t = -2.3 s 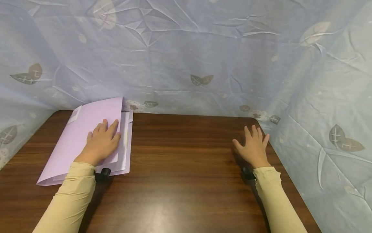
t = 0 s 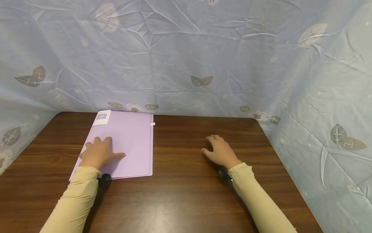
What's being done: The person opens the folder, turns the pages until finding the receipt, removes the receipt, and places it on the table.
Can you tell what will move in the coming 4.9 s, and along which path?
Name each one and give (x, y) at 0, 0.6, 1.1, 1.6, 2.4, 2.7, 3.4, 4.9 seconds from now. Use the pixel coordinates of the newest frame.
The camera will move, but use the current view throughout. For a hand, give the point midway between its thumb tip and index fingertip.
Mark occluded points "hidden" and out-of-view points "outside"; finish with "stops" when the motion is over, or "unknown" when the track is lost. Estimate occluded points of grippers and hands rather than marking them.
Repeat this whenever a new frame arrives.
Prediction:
purple folder: (118, 143) (154, 144) (165, 146) (179, 144) (183, 149) (183, 149) (183, 150) (182, 146)
left hand: (118, 148) (145, 149) (157, 154) (156, 148) (158, 152) (159, 152) (160, 153) (176, 166)
right hand: (203, 144) (185, 145) (191, 142) (202, 140) (211, 142) (211, 142) (209, 145) (208, 149)

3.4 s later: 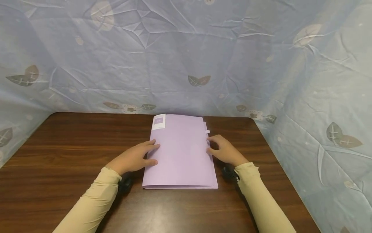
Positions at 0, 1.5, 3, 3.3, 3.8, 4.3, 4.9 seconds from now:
left hand: (158, 153) (173, 166) (194, 169) (195, 167) (195, 164) stops
right hand: (207, 145) (206, 149) (207, 150) (207, 151) stops

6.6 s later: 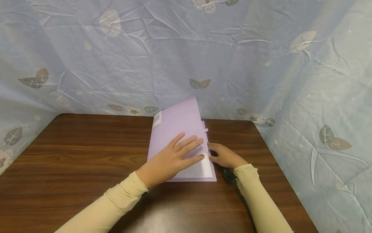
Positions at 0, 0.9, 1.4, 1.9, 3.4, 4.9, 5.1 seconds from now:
purple folder: (178, 141) (167, 145) (163, 145) (151, 144) (150, 146) (160, 150) (161, 151)
white printed pages: (196, 168) (196, 168) (196, 168) (196, 168) (196, 168) (193, 149) (194, 149)
left hand: (193, 156) (168, 147) (152, 156) (139, 148) (135, 158) (139, 163) (140, 161)

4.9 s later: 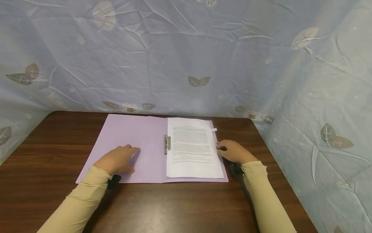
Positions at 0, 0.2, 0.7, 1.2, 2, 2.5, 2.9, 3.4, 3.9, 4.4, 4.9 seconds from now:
right hand: (216, 149) (217, 148) (216, 149) (216, 148) (206, 124) (206, 125) (205, 126) (208, 127) (209, 124) (211, 133) (211, 137)

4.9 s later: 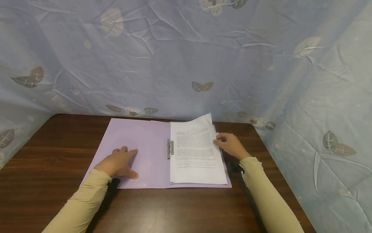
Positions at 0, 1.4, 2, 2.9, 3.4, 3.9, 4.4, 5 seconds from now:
purple folder: (161, 153) (161, 153) (169, 152) (172, 152) stops
white printed pages: (196, 150) (197, 147) (204, 148) (207, 149) (207, 149) (207, 148) (206, 144) (192, 141)
right hand: (214, 141) (217, 147) (224, 147) (226, 148) (227, 148) (227, 144) (224, 133) (200, 121)

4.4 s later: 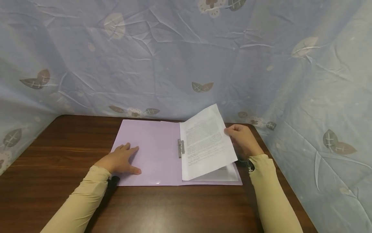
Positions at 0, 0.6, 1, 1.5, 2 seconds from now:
white printed pages: (206, 144) (192, 139) (176, 140) (164, 142) (163, 143)
right hand: (224, 133) (200, 120) (176, 121) (159, 126) (159, 129)

